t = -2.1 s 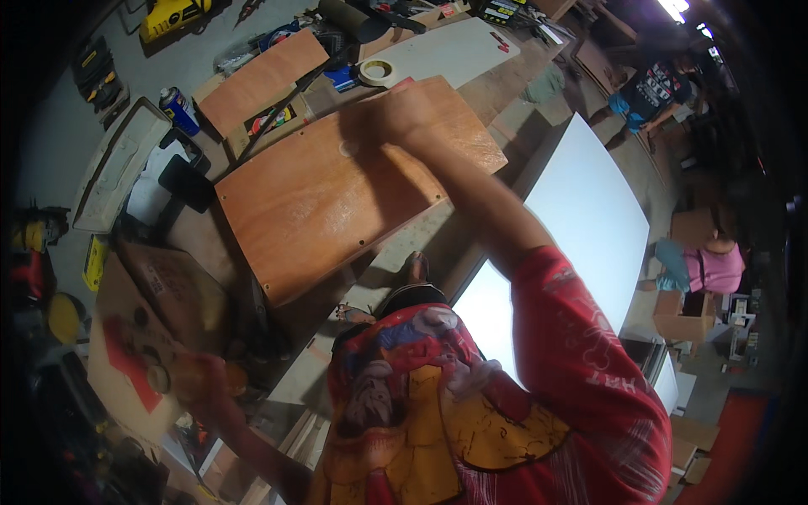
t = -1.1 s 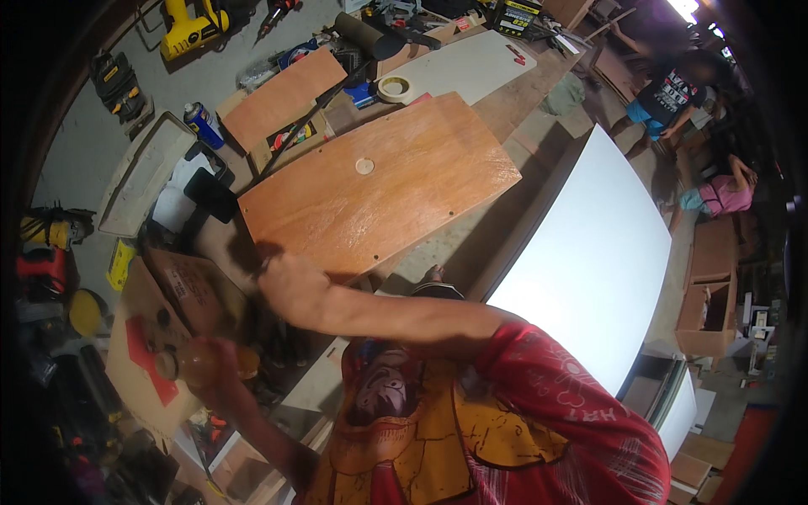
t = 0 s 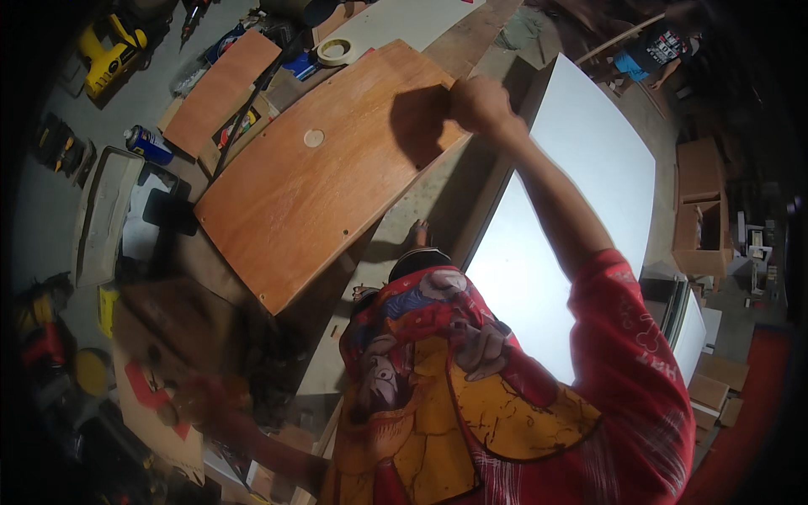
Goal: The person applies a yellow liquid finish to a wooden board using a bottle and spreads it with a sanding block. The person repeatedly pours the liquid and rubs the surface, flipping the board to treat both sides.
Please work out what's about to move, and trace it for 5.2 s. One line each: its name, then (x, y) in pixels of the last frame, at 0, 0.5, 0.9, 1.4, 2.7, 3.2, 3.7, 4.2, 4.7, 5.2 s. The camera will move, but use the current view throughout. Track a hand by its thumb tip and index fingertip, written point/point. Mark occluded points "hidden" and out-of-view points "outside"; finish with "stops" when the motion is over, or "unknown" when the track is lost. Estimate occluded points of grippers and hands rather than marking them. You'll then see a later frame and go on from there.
bottle of amber liquid: (208, 401) (186, 400) (195, 406) (195, 387) (213, 415) (225, 412) (240, 392) (242, 387) (257, 359) (322, 308)
flat gray metal scraper: (452, 92) (353, 172) (481, 70) (323, 199) (400, 152) (373, 210) (358, 241) (422, 245) (434, 236) (513, 128)
left hand: (205, 381)/(187, 378) (184, 364)/(163, 364) (197, 382)/(177, 378) (198, 362)/(179, 359) (212, 391)/(195, 394) (229, 390)/(212, 391) (256, 372)/(232, 369) (259, 370)/(235, 366) (283, 338)/(252, 329) (348, 281)/(314, 279)
right hand: (449, 105)/(455, 105) (369, 196)/(367, 185) (485, 85)/(489, 87) (338, 220)/(344, 219) (403, 160)/(395, 155) (400, 220)/(367, 205) (394, 265)/(356, 239) (434, 240)/(397, 173) (438, 230)/(397, 175) (524, 132)/(514, 85)

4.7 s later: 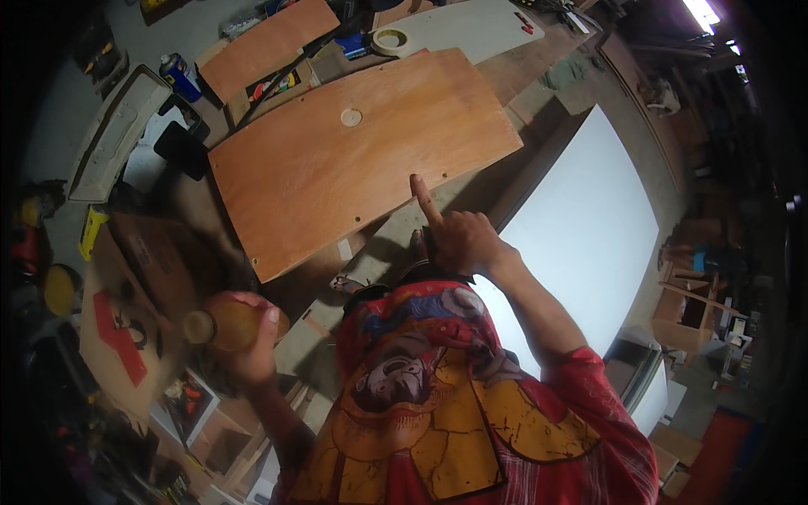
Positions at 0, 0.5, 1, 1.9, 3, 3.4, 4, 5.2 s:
bottle of amber liquid: (236, 323) (319, 289) (370, 278) (274, 350) hidden hidden (252, 284) (374, 360)
flat gray metal scraper: (442, 246) (544, 164) (567, 128) (543, 68) (493, 120) (508, 127) (590, 141) (282, 189)
left hand: (268, 309)/(238, 292) (352, 268)/(319, 257) (397, 265)/(374, 262) (276, 326)/(257, 335) (283, 223)/(266, 220) (272, 225)/(256, 223) (263, 270)/(245, 272) (367, 291)/(352, 273)
right hand: (447, 242)/(423, 178) (553, 171)/(556, 124) (576, 130)/(574, 123) (557, 75)/(544, 74) (504, 129)/(476, 129) (517, 132)/(491, 134) (595, 144)/(576, 141) (313, 220)/(294, 213)

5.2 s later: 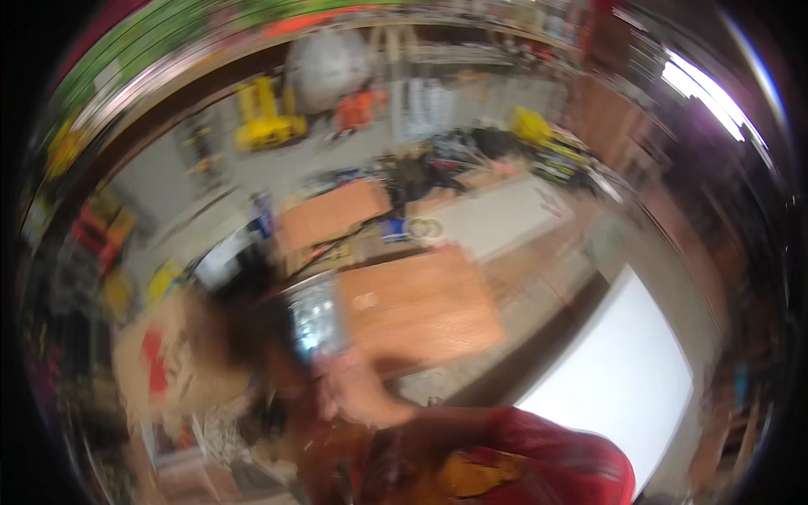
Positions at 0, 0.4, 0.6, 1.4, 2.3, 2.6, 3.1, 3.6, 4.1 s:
bottle of amber liquid: (331, 448) (311, 431) (302, 423) (267, 385) hidden hidden hidden (319, 408) (355, 426)
flat gray metal scraper: (317, 317) (469, 297) (510, 307) (581, 335) (521, 374) (556, 414) (502, 377) (396, 361) (389, 365)
left hand: (348, 404)/(344, 388) (413, 359)/(410, 340) (418, 357)/(415, 336) (281, 385)/(257, 360) (400, 349)/(386, 316) (396, 359)/(384, 325) (362, 385)/(353, 348) (341, 433)/(352, 380) (386, 445)/(383, 382)
right hand: (326, 341)/(319, 333) (465, 338)/(431, 330) (505, 342)/(482, 334) (584, 353)/(573, 364) (537, 391)/(527, 395) (562, 425)/(547, 424) (484, 403)/(478, 399) (392, 390)/(376, 393) (400, 395)/(389, 401)

